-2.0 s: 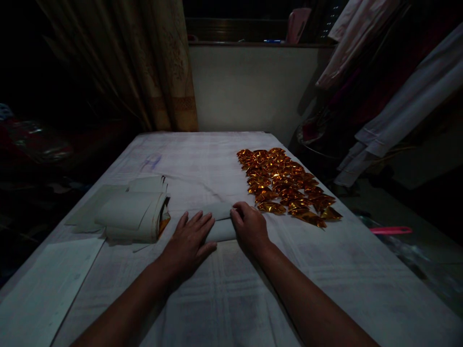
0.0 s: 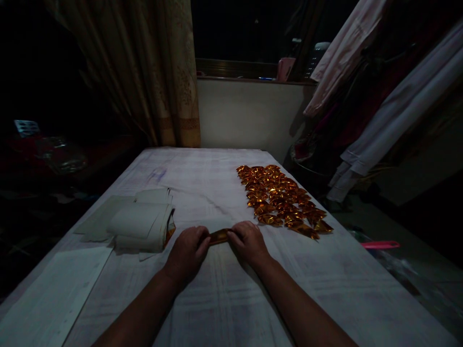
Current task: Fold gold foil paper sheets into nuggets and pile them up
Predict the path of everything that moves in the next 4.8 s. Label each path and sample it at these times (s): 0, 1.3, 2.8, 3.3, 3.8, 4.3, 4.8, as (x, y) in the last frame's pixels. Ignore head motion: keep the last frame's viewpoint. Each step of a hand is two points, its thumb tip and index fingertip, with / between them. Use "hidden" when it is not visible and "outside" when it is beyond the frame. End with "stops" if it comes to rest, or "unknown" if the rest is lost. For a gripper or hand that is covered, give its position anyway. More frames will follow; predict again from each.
left hand: (208, 238)/(209, 239) (227, 263)/(230, 240) (214, 261)/(219, 239) (215, 266)/(218, 241) (209, 261)/(211, 242) (211, 256)/(206, 237) (231, 259)/(231, 237)
right hand: (229, 232)/(229, 236) (230, 231)/(232, 235) (229, 241)/(226, 230) (229, 257)/(225, 238) stops

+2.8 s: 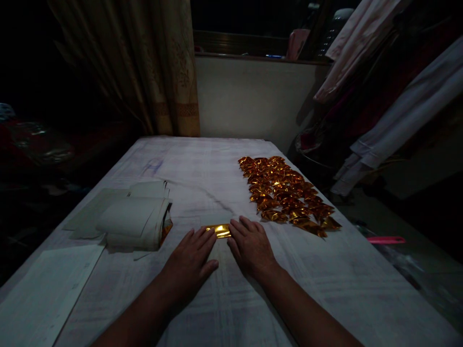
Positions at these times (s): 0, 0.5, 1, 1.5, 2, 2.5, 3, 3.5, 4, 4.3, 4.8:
left hand: (214, 260)/(219, 236) (215, 265)/(218, 238) (208, 259)/(211, 240) (211, 255)/(205, 234) (233, 258)/(232, 234) (211, 259)/(212, 236) (212, 253)/(216, 240) (203, 239)/(211, 238) (209, 245)/(209, 248) (210, 244)/(208, 249) (211, 241)/(207, 247)
right hand: (230, 238)/(227, 226) (230, 255)/(226, 235) (230, 256)/(227, 235) (228, 256)/(228, 234) (230, 256)/(227, 233) (230, 254)/(228, 235) (224, 243)/(220, 235) (224, 242)/(218, 230) (220, 247)/(216, 245) (221, 243)/(220, 247) (223, 243)/(222, 245)

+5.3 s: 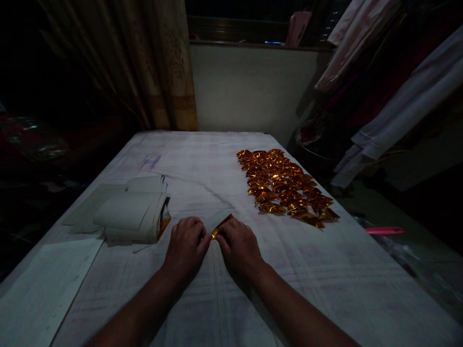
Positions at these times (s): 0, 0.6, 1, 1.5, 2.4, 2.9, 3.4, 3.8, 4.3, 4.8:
left hand: (209, 234)/(204, 240) (206, 234)/(204, 237) (211, 232)/(206, 234) (214, 244)/(221, 237) (221, 237)/(219, 239) (217, 236)/(220, 238) (202, 246)/(214, 240) (207, 253)/(223, 242) stops
right hand: (219, 235)/(218, 237) (224, 236)/(226, 237) (224, 234)/(226, 236) (223, 235)/(226, 238) (239, 232)/(228, 224) (238, 232)/(228, 224) (222, 244)/(217, 244) (227, 238)/(224, 238) (224, 234)/(227, 238) (225, 232)/(228, 237)

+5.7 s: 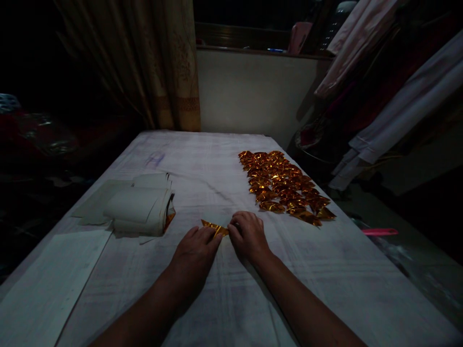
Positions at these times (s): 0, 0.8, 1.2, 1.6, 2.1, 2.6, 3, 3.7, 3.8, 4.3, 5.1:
left hand: (213, 244)/(224, 237) (206, 236)/(214, 228) (206, 231)/(215, 223) (210, 229)/(215, 223) (207, 230)/(213, 221) (211, 228)/(210, 230) (211, 226)/(211, 221) (205, 227)/(210, 219) (204, 228)/(210, 220) (213, 232)/(216, 226) (209, 240)/(210, 243)
right hand: (231, 226)/(231, 227) (224, 238)/(220, 234) (220, 237)/(221, 233) (214, 235)/(222, 231) (216, 229)/(222, 231) (229, 228)/(225, 225) (233, 227)/(229, 227) (222, 242)/(221, 222) (226, 243)/(224, 222) (228, 233)/(223, 223) (232, 240)/(228, 241)

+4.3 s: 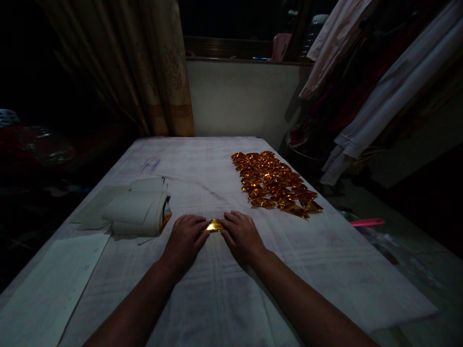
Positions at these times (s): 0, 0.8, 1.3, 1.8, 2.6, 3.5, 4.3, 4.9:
gold foil paper sheet: (214, 226) (216, 236) (216, 239) (217, 238) (217, 232) (214, 232) (219, 231) (221, 231)
left hand: (207, 230)/(211, 224) (204, 238)/(205, 240) (207, 244)/(214, 241) (210, 244)/(212, 245) (207, 237)/(204, 240) (199, 237)/(200, 238) (214, 262)/(213, 239) (220, 258)/(219, 235)
right hand: (222, 231)/(217, 222) (226, 237)/(222, 238) (223, 241)/(221, 239) (224, 239)/(221, 240) (226, 234)/(227, 234) (225, 254)/(220, 232) stops

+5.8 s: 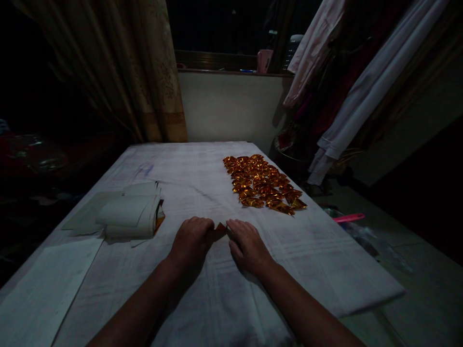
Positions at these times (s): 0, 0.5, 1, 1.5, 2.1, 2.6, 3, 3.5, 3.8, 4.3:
gold foil paper sheet: (218, 230) (210, 230) (210, 233) (208, 217) stops
left hand: (212, 232)/(211, 235) (202, 240)/(209, 238) (205, 238)/(208, 236) (205, 218)/(206, 218) (204, 226)/(209, 215) (205, 226)/(208, 216) (207, 226)/(209, 215) (207, 227)/(209, 215) (207, 226)/(208, 215) (199, 228)/(207, 213)
right hand: (234, 241)/(225, 223) (224, 239)/(215, 232) (215, 241)/(218, 246) (211, 230)/(208, 232) (215, 227)/(214, 227) (212, 222)/(215, 224) (213, 221)/(216, 223) (217, 219)/(219, 219) (212, 222)/(217, 220) (227, 214)/(220, 207)

